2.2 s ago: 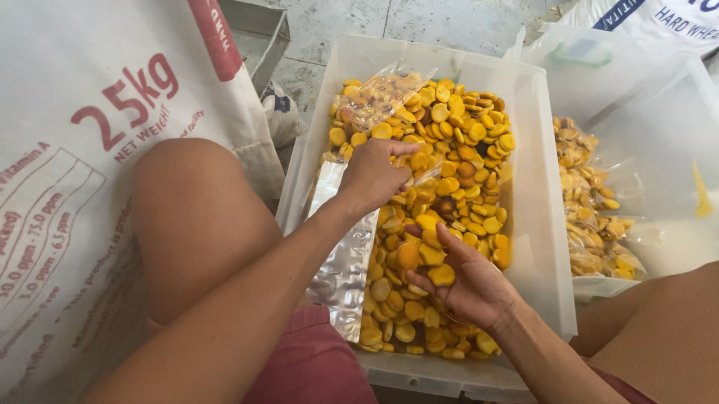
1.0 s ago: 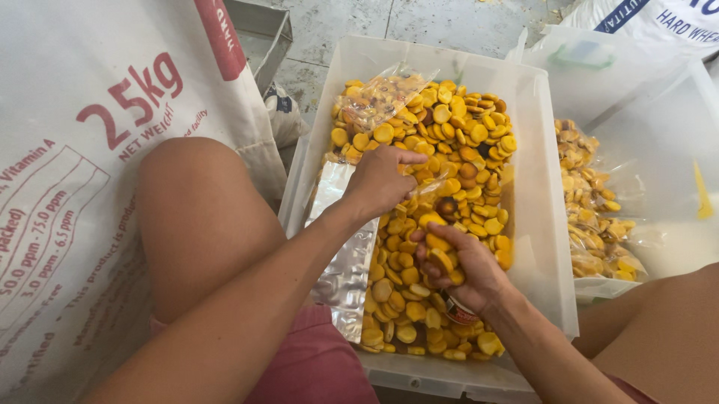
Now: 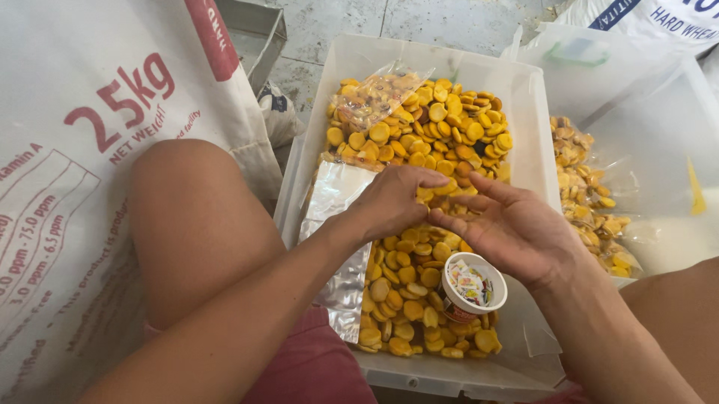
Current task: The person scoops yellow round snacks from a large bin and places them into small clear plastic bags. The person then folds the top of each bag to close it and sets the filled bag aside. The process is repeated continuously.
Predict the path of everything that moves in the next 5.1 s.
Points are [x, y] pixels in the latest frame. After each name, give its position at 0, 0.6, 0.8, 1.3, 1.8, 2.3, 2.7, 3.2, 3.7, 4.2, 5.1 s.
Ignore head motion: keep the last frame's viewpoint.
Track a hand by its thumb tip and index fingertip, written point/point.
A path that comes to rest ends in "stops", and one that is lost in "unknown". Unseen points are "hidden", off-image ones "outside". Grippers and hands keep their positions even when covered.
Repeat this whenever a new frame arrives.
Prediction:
small clear plastic bag: [440, 202] [427, 196] [439, 192] [438, 205] [436, 207] [464, 202] [553, 179] hidden hidden hidden hidden
small clear plastic bag: hidden hidden hidden hidden hidden hidden hidden hidden hidden [328, 260] [419, 226]
small paper label: hidden hidden hidden hidden [480, 223] [438, 203] [528, 169] hidden hidden hidden hidden
left hand: [431, 210]/[446, 178] [412, 190]/[429, 163] [419, 193]/[438, 165] [418, 192]/[439, 170] [417, 200]/[440, 176] [454, 166]/[470, 162] [426, 134]/[438, 109] [354, 179]/[366, 163] [322, 212]/[323, 209] [333, 206]/[329, 209] [423, 170]/[412, 199]
right hand: [481, 177]/[455, 176] [412, 246]/[417, 238] [452, 193]/[460, 180] [475, 278]/[476, 270] [478, 229]/[488, 231] [485, 195]/[494, 183] [591, 145]/[594, 142] [641, 105]/[641, 108] [527, 218]/[515, 214] [472, 231]/[462, 235] [461, 167]/[456, 177]

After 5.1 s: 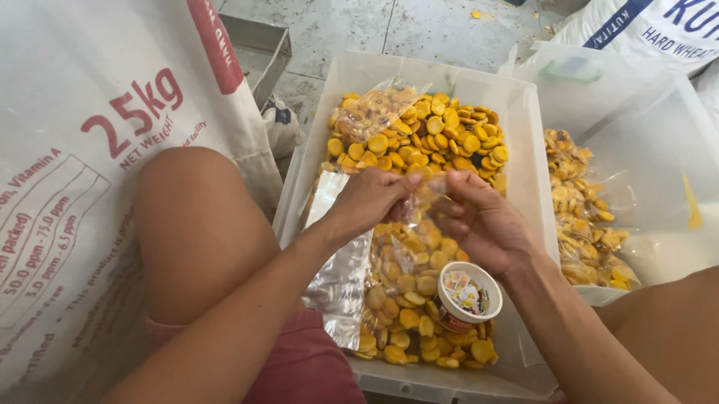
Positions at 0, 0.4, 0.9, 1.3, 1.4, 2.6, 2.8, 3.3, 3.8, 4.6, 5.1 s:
small clear plastic bag: [413, 230] [425, 233] [395, 177] [390, 164] [392, 165] [386, 159] [385, 161] [387, 165] [397, 170] [418, 234] [412, 223]
left hand: [418, 177]/[407, 205] [397, 167]/[383, 205] [374, 157]/[368, 167] [356, 158]/[373, 151] [356, 156]/[372, 149] [355, 151]/[367, 144] [355, 155]/[366, 148] [358, 157]/[371, 152] [368, 164]/[380, 157] [405, 228]/[423, 215] [396, 212]/[413, 190]
right hand: [452, 175]/[448, 184] [441, 187]/[435, 198] [398, 280]/[397, 292] [379, 286]/[384, 296] [379, 285]/[383, 289] [376, 242]/[381, 240] [392, 242]/[404, 212] [385, 247]/[390, 222] [442, 219]/[419, 220] [454, 210]/[425, 213] [439, 236]/[436, 227]

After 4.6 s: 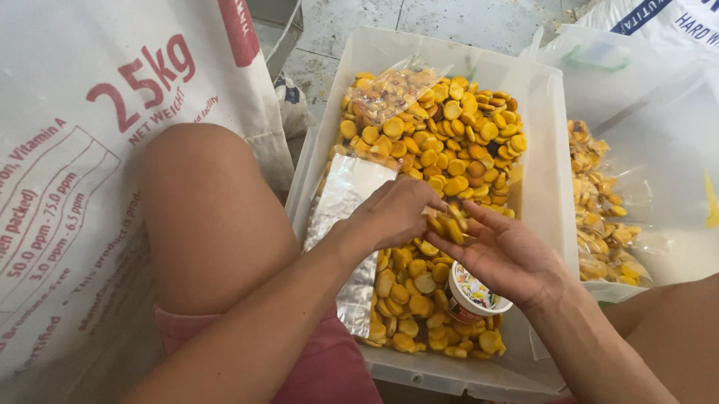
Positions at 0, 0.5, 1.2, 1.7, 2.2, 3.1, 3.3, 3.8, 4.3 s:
small clear plastic bag: [433, 224] [426, 213] [425, 214] [424, 212] [442, 237] [442, 233] [439, 236] [457, 221] [605, 197]
handful of yellow round snacks: hidden hidden hidden [445, 271] [464, 233] hidden hidden hidden hidden
small paper label: hidden hidden hidden hidden hidden [476, 274] [483, 245] [533, 213] [589, 178]
left hand: [419, 218]/[438, 205] [410, 200]/[429, 178] [409, 202]/[427, 182] [408, 202]/[428, 180] [430, 236]/[459, 216] [418, 224]/[449, 204] [419, 226]/[452, 208] [448, 198]/[478, 196] [469, 148]/[487, 128]
right hand: [474, 201]/[441, 203] [455, 227]/[450, 218] [374, 322]/[374, 291] [472, 241]/[427, 245] [494, 208]/[451, 218] [479, 274]/[484, 273] [490, 246]/[492, 243] [474, 241]/[481, 222] [665, 146]/[664, 155]

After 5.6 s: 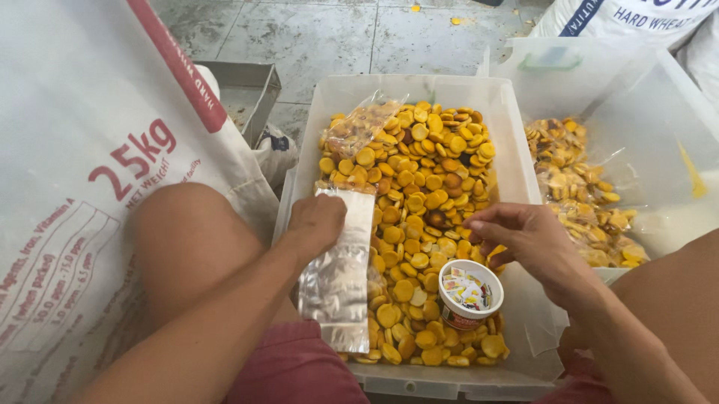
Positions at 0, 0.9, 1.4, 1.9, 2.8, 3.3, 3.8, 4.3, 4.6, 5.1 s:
small clear plastic bag: hidden [400, 227] [407, 231] [403, 213] [395, 205] [398, 198] [392, 188] [419, 234] [416, 237] [417, 230]
handful of yellow round snacks: hidden hidden hidden hidden hidden [416, 293] [401, 276] [443, 230] [422, 228] hidden
left hand: [333, 221]/[335, 223] [400, 188]/[394, 187] [413, 189]/[391, 216] [388, 146]/[386, 186] [381, 188]/[378, 197] [369, 189]/[382, 189] [368, 191]/[378, 183] [413, 235]/[426, 216] [418, 236]/[431, 214] [401, 231]/[423, 204]
right hand: [473, 223]/[467, 226] [425, 209]/[415, 218] [417, 199]/[422, 202] [442, 185]/[430, 194] [373, 319]/[362, 294] [399, 269]/[399, 281] [384, 279]/[391, 263] [450, 205]/[430, 216] [439, 212]/[421, 218] [438, 244]/[435, 240]

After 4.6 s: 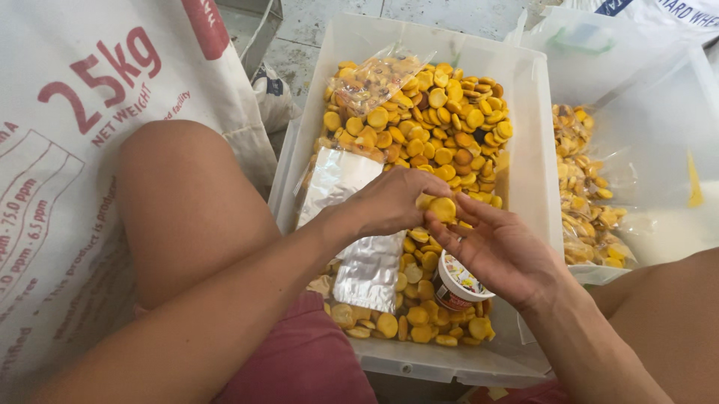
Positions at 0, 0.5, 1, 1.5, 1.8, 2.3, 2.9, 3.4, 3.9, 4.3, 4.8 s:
small clear plastic bag: [427, 217] [429, 209] [430, 209] [395, 123] [366, 113] [348, 88] [359, 82] [391, 104] [407, 173] [408, 179] [420, 202]
stack of empty plastic bags: [354, 229] [354, 229] [354, 229] [354, 229] [344, 222] [348, 192] [446, 150] [469, 175] stops
handful of yellow round snacks: hidden hidden hidden hidden hidden hidden hidden hidden [362, 250] [426, 212] [432, 204]
left hand: [431, 217]/[448, 193] [412, 207]/[440, 181] [406, 200]/[433, 186] [374, 120]/[390, 95] [351, 87]/[358, 60] [334, 67]/[334, 35] [340, 67]/[338, 35] [373, 96]/[386, 67] [391, 160]/[413, 152] [391, 172]/[417, 161] [417, 209]/[442, 184]
right hand: [465, 194]/[438, 197] [452, 228]/[447, 223] [426, 293]/[424, 287] [410, 232]/[412, 211] [377, 233]/[384, 218] [364, 177]/[384, 161] [463, 132]/[463, 122] [366, 230]/[371, 193] [352, 253]/[350, 242] [442, 187]/[405, 189] [472, 184]/[443, 198]

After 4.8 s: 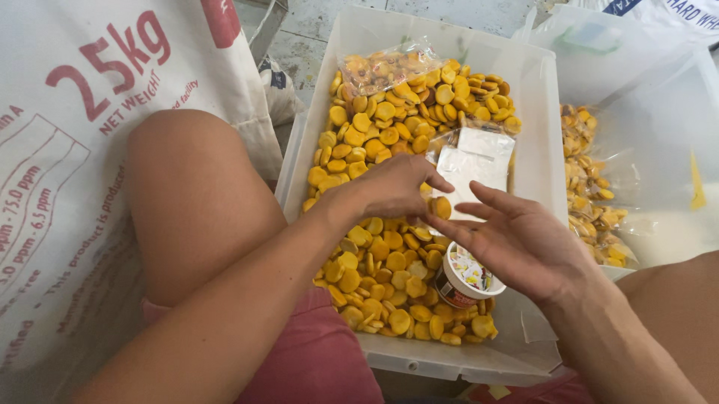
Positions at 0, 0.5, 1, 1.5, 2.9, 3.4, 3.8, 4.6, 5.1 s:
small clear plastic bag: [427, 204] [421, 199] [418, 198] [447, 223] hidden hidden hidden hidden hidden
small clear plastic bag: hidden hidden hidden hidden [461, 220] [473, 225] [503, 230] [430, 222] [463, 230]
left hand: [424, 212]/[450, 187] [416, 201]/[443, 179] [417, 202]/[445, 180] [429, 179]/[454, 178] [449, 206]/[428, 198] [450, 224]/[440, 214] [481, 198]/[474, 198] [417, 157]/[429, 156] [470, 251]/[467, 180]
right hand: [482, 188]/[451, 201] [472, 270]/[473, 263] [493, 224]/[492, 222] [462, 213]/[470, 212] [487, 244]/[482, 241] [504, 242]/[497, 241] [544, 258]/[540, 247] [466, 248]/[460, 250] [474, 248]/[470, 245]

